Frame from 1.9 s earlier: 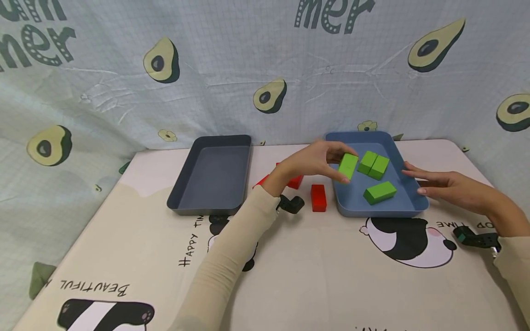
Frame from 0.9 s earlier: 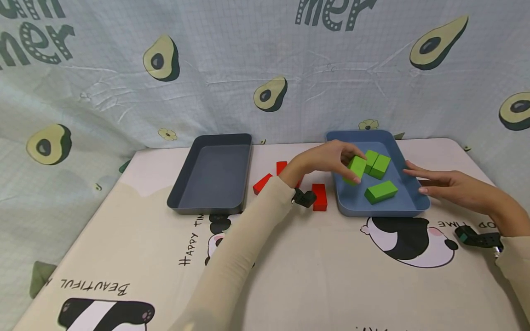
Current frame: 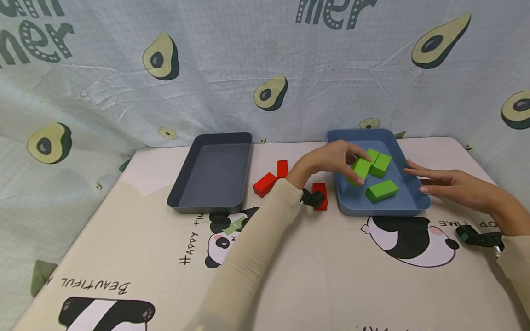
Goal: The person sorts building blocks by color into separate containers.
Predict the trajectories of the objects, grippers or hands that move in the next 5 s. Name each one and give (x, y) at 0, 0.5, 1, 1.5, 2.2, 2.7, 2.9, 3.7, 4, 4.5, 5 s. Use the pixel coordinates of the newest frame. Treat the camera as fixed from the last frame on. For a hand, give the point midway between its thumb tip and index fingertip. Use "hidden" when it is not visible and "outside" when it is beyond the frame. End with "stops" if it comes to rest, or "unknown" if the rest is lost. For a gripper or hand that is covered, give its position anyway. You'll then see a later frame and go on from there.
green rectangular block: (360, 171) (361, 173) (359, 176) (360, 177) (361, 181) (365, 181) stops
left hand: (363, 173) (362, 174) (361, 175) (363, 175) (362, 180) (347, 170) (327, 173) (242, 189) (211, 187) (177, 181) (165, 180)

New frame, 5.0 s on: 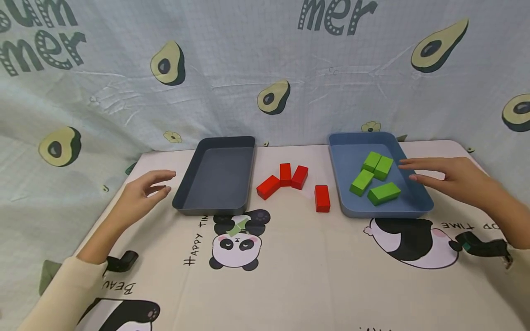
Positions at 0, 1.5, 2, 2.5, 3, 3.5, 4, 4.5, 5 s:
red rectangular block: (322, 199) (322, 199) (322, 199) (322, 199) (324, 195) (321, 194) (318, 189) (312, 185) (306, 184)
left hand: (170, 181) (181, 186) stops
right hand: (402, 176) (336, 191) (326, 192) (319, 196) (317, 197) (313, 197) (310, 194) (304, 189) (299, 188)

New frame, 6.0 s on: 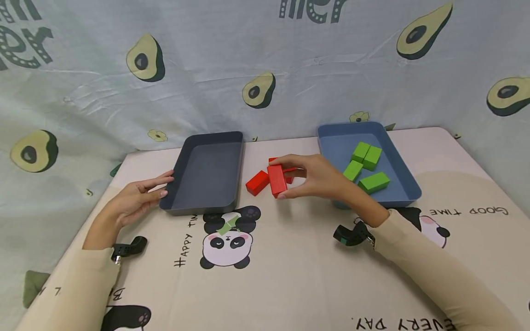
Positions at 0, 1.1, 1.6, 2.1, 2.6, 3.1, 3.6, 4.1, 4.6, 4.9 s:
red rectangular block: (277, 180) (258, 179) (252, 180) (244, 173) (237, 170) (228, 168) (217, 168) (207, 164) (200, 160) (201, 160)
right hand: (272, 180) (253, 181) (248, 182) (239, 174) (232, 172) (223, 170) (213, 169) (202, 164) (195, 161) (195, 161)

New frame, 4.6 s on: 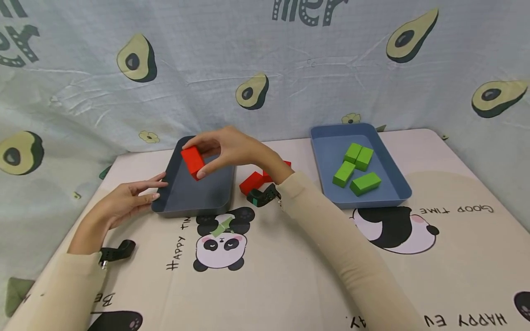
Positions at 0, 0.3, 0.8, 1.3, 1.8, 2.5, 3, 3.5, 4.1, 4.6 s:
red rectangular block: (193, 161) (194, 161) (197, 167) (199, 172) (196, 176) (204, 184) (195, 187) (193, 191) stops
right hand: (188, 162) (188, 163) (191, 168) (193, 172) (191, 177) (198, 185) (188, 187) (185, 192) (204, 181) (239, 180)

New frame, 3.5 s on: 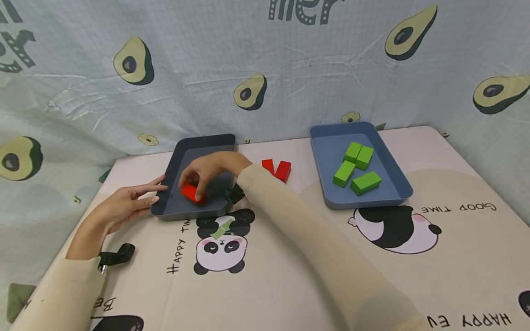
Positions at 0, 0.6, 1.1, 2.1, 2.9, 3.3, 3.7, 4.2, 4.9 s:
right hand: (184, 194) (203, 183) (238, 182) (270, 168) (277, 170) (281, 169) (282, 170) (279, 172) (278, 174)

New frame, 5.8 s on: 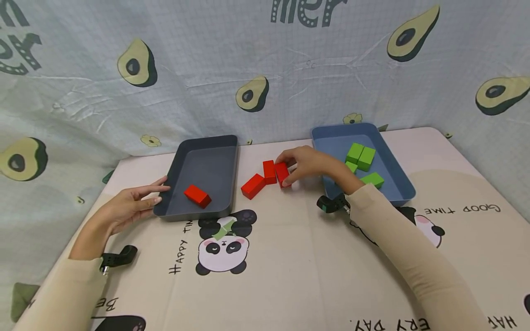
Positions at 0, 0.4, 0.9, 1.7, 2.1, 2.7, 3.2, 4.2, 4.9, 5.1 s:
red rectangular block: (282, 174) (280, 169) (274, 173) (269, 177) (265, 177) (260, 177) (255, 176) (248, 176) (243, 177) (241, 177)
right hand: (277, 175) (273, 172) (268, 175) (263, 179) (259, 179) (254, 179) (250, 180) (242, 180) (237, 178) (235, 179)

